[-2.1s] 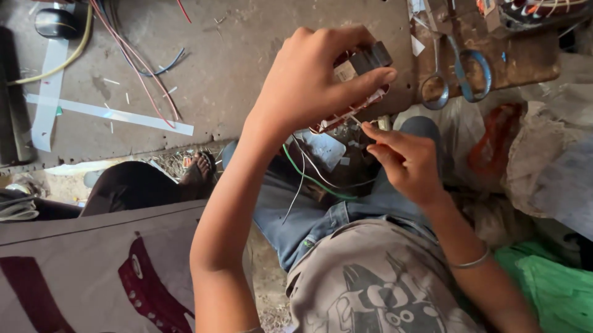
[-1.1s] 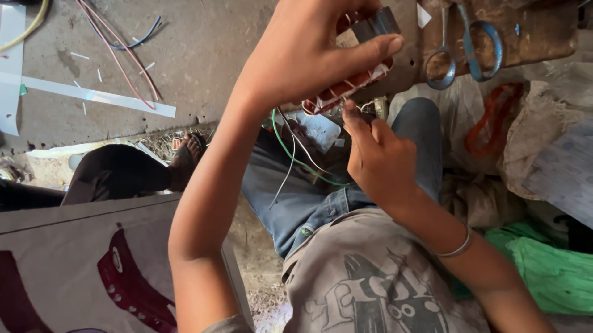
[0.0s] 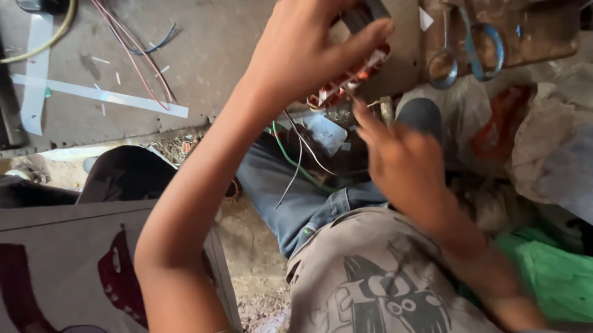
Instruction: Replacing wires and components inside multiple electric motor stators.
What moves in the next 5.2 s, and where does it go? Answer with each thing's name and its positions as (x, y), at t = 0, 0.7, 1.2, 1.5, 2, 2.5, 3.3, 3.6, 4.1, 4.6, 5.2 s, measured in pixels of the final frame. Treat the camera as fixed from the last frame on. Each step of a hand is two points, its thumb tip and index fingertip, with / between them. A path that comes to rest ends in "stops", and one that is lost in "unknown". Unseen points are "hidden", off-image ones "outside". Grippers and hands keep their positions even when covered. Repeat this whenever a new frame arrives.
copper-wound motor stator with lead wires: (345, 44) (349, 52) (354, 54) (354, 55) (349, 54) (364, 49) (334, 55) (336, 52) (330, 48) (334, 53) (340, 61)
red-handled screwdriver: (361, 109) (374, 126) (379, 125) (365, 125) (351, 120) (395, 163) (362, 127) (349, 118) (336, 108) (341, 102) (351, 123)
left hand: (383, 31)/(367, 11) (384, 52)/(369, 9) (389, 55)/(373, 10) (386, 59)/(367, 17) (384, 55)/(368, 18) (403, 41)/(379, 12) (372, 53)/(360, 7) (372, 45)/(356, 15) (364, 38)/(348, 25) unknown
right hand: (360, 134)/(353, 104) (369, 132)/(362, 110) (373, 134)/(367, 109) (362, 139)/(353, 122) (343, 130)/(338, 111) (386, 169)/(386, 145) (359, 135)/(350, 109) (346, 130)/(336, 107) (331, 117)/(325, 93) (334, 113)/(328, 98) (344, 137)/(342, 107)

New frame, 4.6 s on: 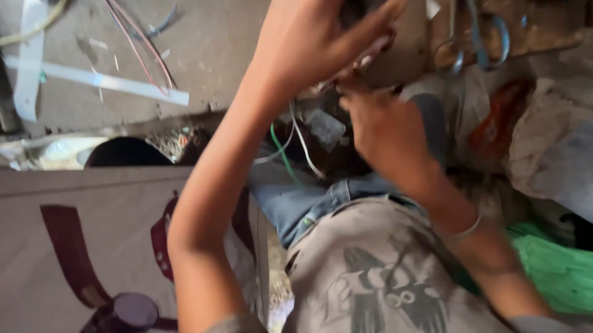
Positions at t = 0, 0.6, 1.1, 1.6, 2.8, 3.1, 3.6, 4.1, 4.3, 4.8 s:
copper-wound motor stator with lead wires: (348, 40) (354, 48) (344, 46) (344, 41) (332, 45) (336, 51) (341, 49) (333, 42) (327, 35) (320, 30)
red-handled screwdriver: (352, 93) (361, 114) (371, 122) (375, 119) (362, 120) (371, 119) (378, 119) (345, 113) (333, 104) (360, 132)
right hand: (344, 104)/(339, 87) (354, 128)/(353, 97) (373, 132)/(368, 104) (371, 129)/(363, 104) (359, 128)/(355, 110) (364, 129)/(358, 108) (370, 129)/(362, 110) (342, 127)/(334, 98) (329, 113)/(322, 90) (357, 137)/(350, 112)

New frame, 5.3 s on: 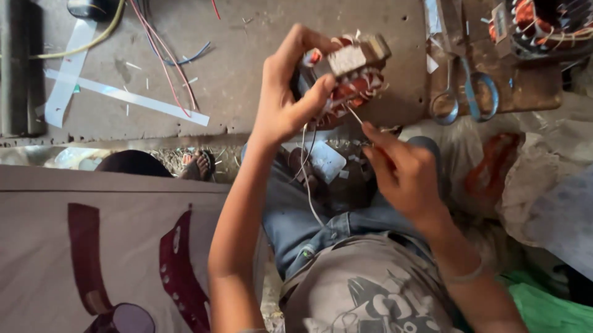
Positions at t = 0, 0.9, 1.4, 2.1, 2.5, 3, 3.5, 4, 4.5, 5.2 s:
copper-wound motor stator with lead wires: (339, 74) (334, 76) (341, 68) (343, 69) (341, 68) (341, 68) (346, 63) (368, 63) (374, 63) (369, 63)
red-handled screwdriver: (374, 139) (346, 124) (351, 124) (365, 137) (350, 134) (339, 126) (380, 163) (395, 150) (389, 130) (374, 128)
left hand: (329, 86)/(325, 55) (329, 71)/(314, 68) (335, 69)/(318, 65) (335, 65)/(323, 60) (331, 64)/(318, 62) (331, 63)/(314, 60) (350, 67)/(333, 26) (406, 31)/(379, 15) (411, 51)/(389, 28) (407, 55)/(384, 29)
right hand: (368, 150)/(369, 127) (344, 138)/(337, 110) (349, 135)/(344, 114) (358, 141)/(356, 125) (346, 141)/(340, 122) (337, 136)/(331, 108) (375, 174)/(375, 151) (386, 161)/(391, 136) (384, 138)/(380, 113) (374, 132)/(366, 112)

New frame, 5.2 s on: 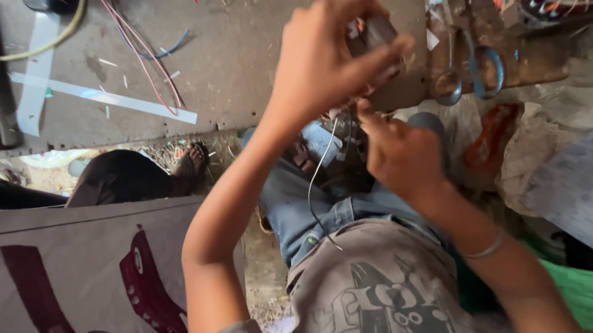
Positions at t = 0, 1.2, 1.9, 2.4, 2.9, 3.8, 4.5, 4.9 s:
copper-wound motor stator with lead wires: (363, 54) (367, 69) (369, 69) (361, 73) (360, 61) (359, 68) (352, 70) (353, 72)
red-handled screwdriver: (371, 122) (394, 141) (369, 136) (356, 130) (387, 148) (363, 142) (353, 138) (345, 127)
left hand: (406, 44)/(378, 13) (410, 58)/(389, 33) (414, 64)/(393, 35) (398, 61)/(379, 30) (393, 48)/(374, 16) (394, 68)/(375, 29) (386, 63)/(368, 28) (388, 70)/(367, 33)
right hand: (370, 127)/(361, 105) (391, 152)/(388, 129) (370, 148)/(362, 124) (352, 138)/(347, 116) (380, 160)/(382, 139) (359, 146)/(352, 130) (346, 142)/(339, 117) (338, 137)/(336, 116)

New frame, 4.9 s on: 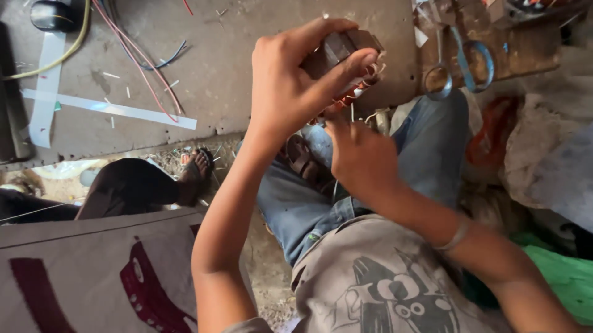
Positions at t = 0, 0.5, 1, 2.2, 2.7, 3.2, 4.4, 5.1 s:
copper-wound motor stator with lead wires: (339, 68) (331, 71) (335, 71) (335, 52) stops
red-handled screwdriver: (338, 125) (356, 140) (363, 142) (378, 127) (385, 111) (372, 109) (369, 123) (345, 114)
left hand: (372, 64)/(350, 30) (354, 59)/(339, 28) (358, 77)/(341, 37) (327, 63)/(309, 24) (336, 58)/(319, 35) (334, 56)/(310, 52) (328, 66)/(308, 62) (328, 64)/(309, 62)
right hand: (332, 135)/(329, 114) (348, 149)/(345, 127) (352, 146)/(345, 132) (372, 137)/(369, 115) (374, 118)/(369, 104) (370, 120)/(358, 102) (362, 129)/(359, 114) (344, 128)/(336, 99)

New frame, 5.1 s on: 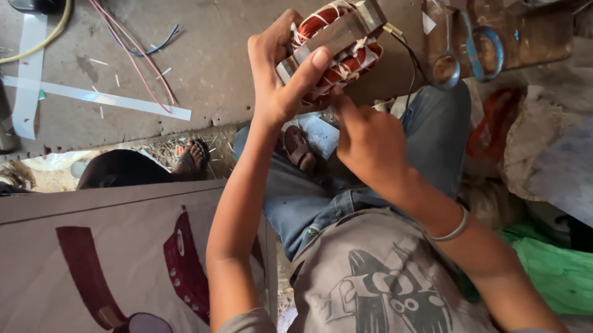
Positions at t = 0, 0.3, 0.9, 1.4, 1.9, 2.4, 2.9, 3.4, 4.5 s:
copper-wound motor stator with lead wires: (332, 46) (339, 47) (342, 53) (344, 46) (336, 42) (345, 42) (351, 40) (351, 31) hidden
red-handled screwdriver: (343, 106) (357, 108) (357, 129) (349, 115) (343, 112) (398, 158) (376, 112) (381, 106) (352, 91)
left hand: (326, 54)/(306, 52) (328, 54)/(313, 36) (372, 53)/outside (382, 41)/outside (379, 35)/outside (396, 25)/outside (395, 28)/outside (394, 21)/outside unknown
right hand: (342, 121)/(333, 91) (342, 115)/(339, 96) (355, 137)/(350, 110) (344, 124)/(339, 109) (334, 118)/(332, 107) (388, 165)/(390, 141) (373, 121)/(366, 102) (375, 113)/(365, 95) (341, 97)/(335, 81)

